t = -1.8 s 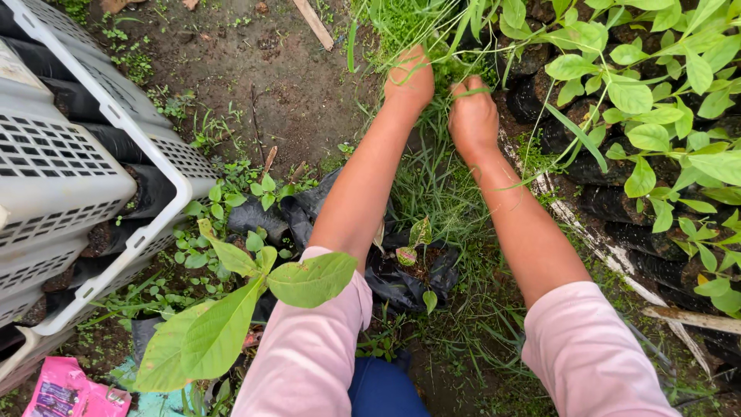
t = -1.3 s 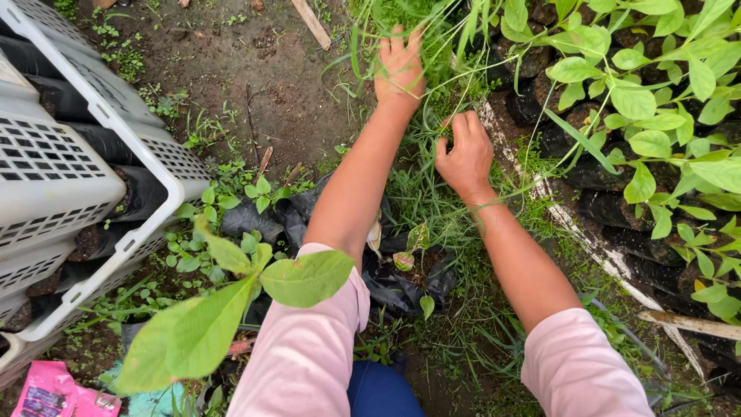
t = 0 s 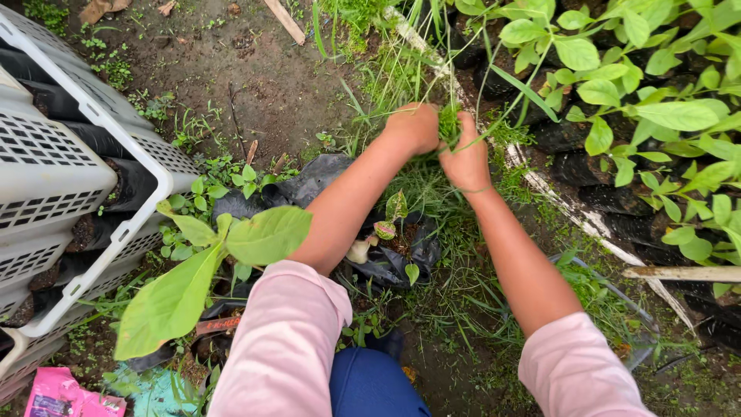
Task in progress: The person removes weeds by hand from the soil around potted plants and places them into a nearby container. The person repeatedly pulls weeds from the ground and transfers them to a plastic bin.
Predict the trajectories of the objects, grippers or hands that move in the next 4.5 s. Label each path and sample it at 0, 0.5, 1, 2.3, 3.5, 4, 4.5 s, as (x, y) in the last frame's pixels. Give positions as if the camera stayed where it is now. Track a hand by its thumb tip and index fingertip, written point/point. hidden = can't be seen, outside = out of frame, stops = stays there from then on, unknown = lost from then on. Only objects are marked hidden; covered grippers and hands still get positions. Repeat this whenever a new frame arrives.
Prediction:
clump of fine bright green weeds: (448, 123) (562, 219) (549, 275) (591, 300) stops
handful of grass and small weeds: hidden hidden hidden hidden (451, 126) (413, 107) (406, 93)
left hand: (440, 143)/(429, 128) (530, 239)/(530, 201) (520, 281)/(524, 273) (498, 134)/(494, 126) (411, 124)/(403, 112) (392, 81)/(383, 89) (403, 73)/(401, 76)
right hand: (441, 142)/(455, 115) (557, 221)/(553, 193) (542, 290)/(547, 264) (506, 183)/(506, 178) (473, 128)/(474, 117) (429, 104)/(429, 95) (402, 112)/(400, 95)

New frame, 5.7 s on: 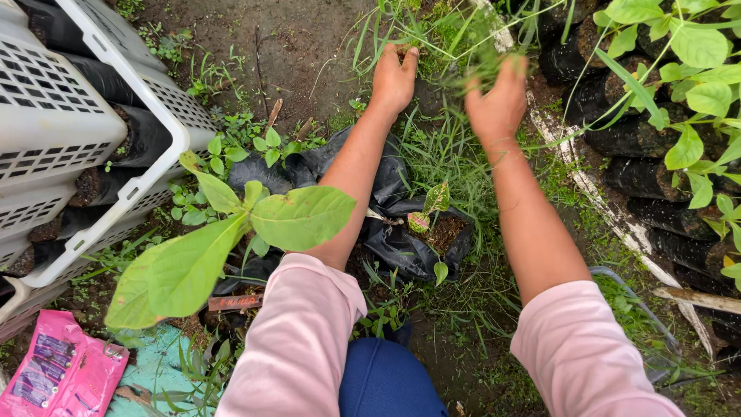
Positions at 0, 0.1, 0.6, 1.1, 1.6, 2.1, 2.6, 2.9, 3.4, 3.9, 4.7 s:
handful of grass and small weeds: (486, 67) (479, 77) (489, 43) (511, 81) (566, 175) (582, 296) (587, 311) hidden hidden hidden hidden
bunch of long grass blades: hidden hidden hidden hidden hidden hidden (470, 144) (470, 144) (455, 163) (501, 162) (459, 134)
left hand: (420, 35)/(411, 39) (421, 34)/(412, 37) (422, 35)/(412, 39) (425, 37)/(416, 40) (531, 175)/(524, 162) (557, 314)/(552, 291) (558, 210)/(551, 202) (467, 155)/(459, 141) (446, 209)/(445, 137) (440, 213)/(447, 136) (455, 158)/(446, 127)
right hand: (474, 57)/(494, 51) (460, 73)/(477, 60) (462, 53)/(482, 18) (505, 71)/(499, 69) (599, 184)/(572, 177) (568, 306)/(581, 281) (618, 314)/(649, 277) (505, 214)/(508, 195) (460, 190)/(455, 176) (493, 156)/(487, 153) (453, 153)/(457, 144)

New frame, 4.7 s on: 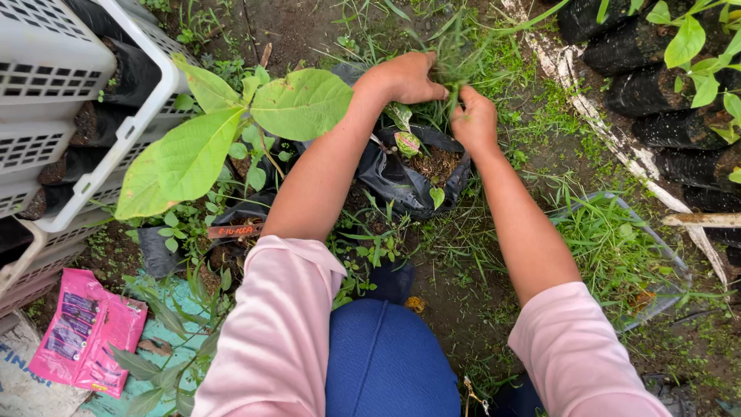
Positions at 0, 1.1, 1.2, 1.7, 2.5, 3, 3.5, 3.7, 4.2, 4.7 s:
bunch of long grass blades: (454, 72) (479, 59) (485, 70) (604, 140) (592, 224) hidden hidden hidden hidden hidden
small grass tuft with roots: hidden hidden hidden hidden (481, 179) (467, 165) (481, 147) (474, 152) (507, 140) (492, 143)
left hand: (451, 96)/(441, 68) (447, 50)/(436, 47) (451, 55)/(440, 50) (574, 159)/(567, 151) (577, 228)/(563, 200) (472, 192)/(453, 172) (465, 187)/(463, 159) (463, 190)/(463, 161) (473, 187)/(470, 165) (470, 188)/(469, 181)
right hand: (451, 96)/(454, 87) (467, 74)/(457, 75) (468, 84)/(459, 85) (604, 173)/(587, 159) (595, 202)/(589, 178) (471, 153)/(459, 147) (495, 110)/(496, 100) (467, 156)/(471, 130) (496, 141)/(502, 148) (493, 158)/(500, 126)

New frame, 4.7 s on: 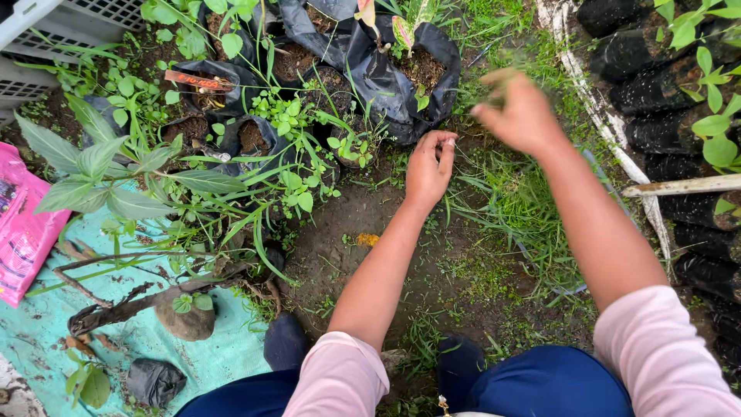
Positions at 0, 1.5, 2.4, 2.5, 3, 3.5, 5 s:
wispy grass tuft: (504, 52) (501, 71) (513, 64) (502, 72) hidden hidden hidden
left hand: (450, 142)/(451, 138) (449, 150)/(445, 135) (458, 125)/(456, 123) (463, 135)/(461, 131) (406, 168)/(401, 156) (427, 160)/(424, 155) (381, 177)/(370, 162)
right hand: (478, 113)/(489, 84) (508, 79)/(505, 66) (505, 83)/(511, 69) (493, 92)/(503, 81) (429, 168)/(420, 147) (436, 158)/(431, 147) (429, 182)/(421, 177)

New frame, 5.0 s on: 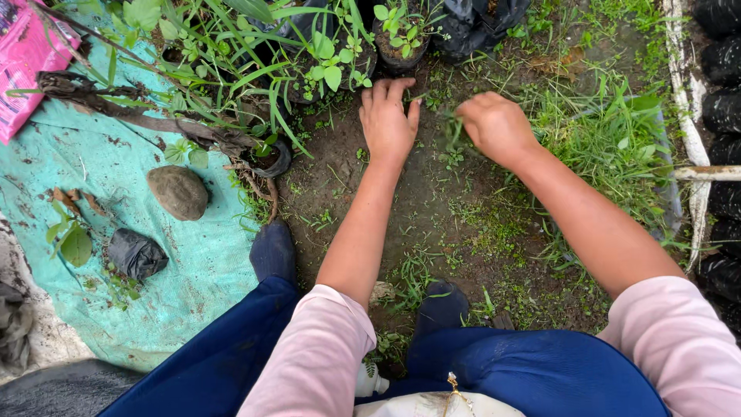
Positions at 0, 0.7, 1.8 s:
small green weed sprig: (453, 133) (536, 75) hidden
left hand: (417, 102)/(409, 80) (452, 135)/(439, 111) (431, 119)/(436, 92)
right hand: (465, 122)/(459, 114) (506, 88)/(511, 76) (465, 157)/(458, 148)

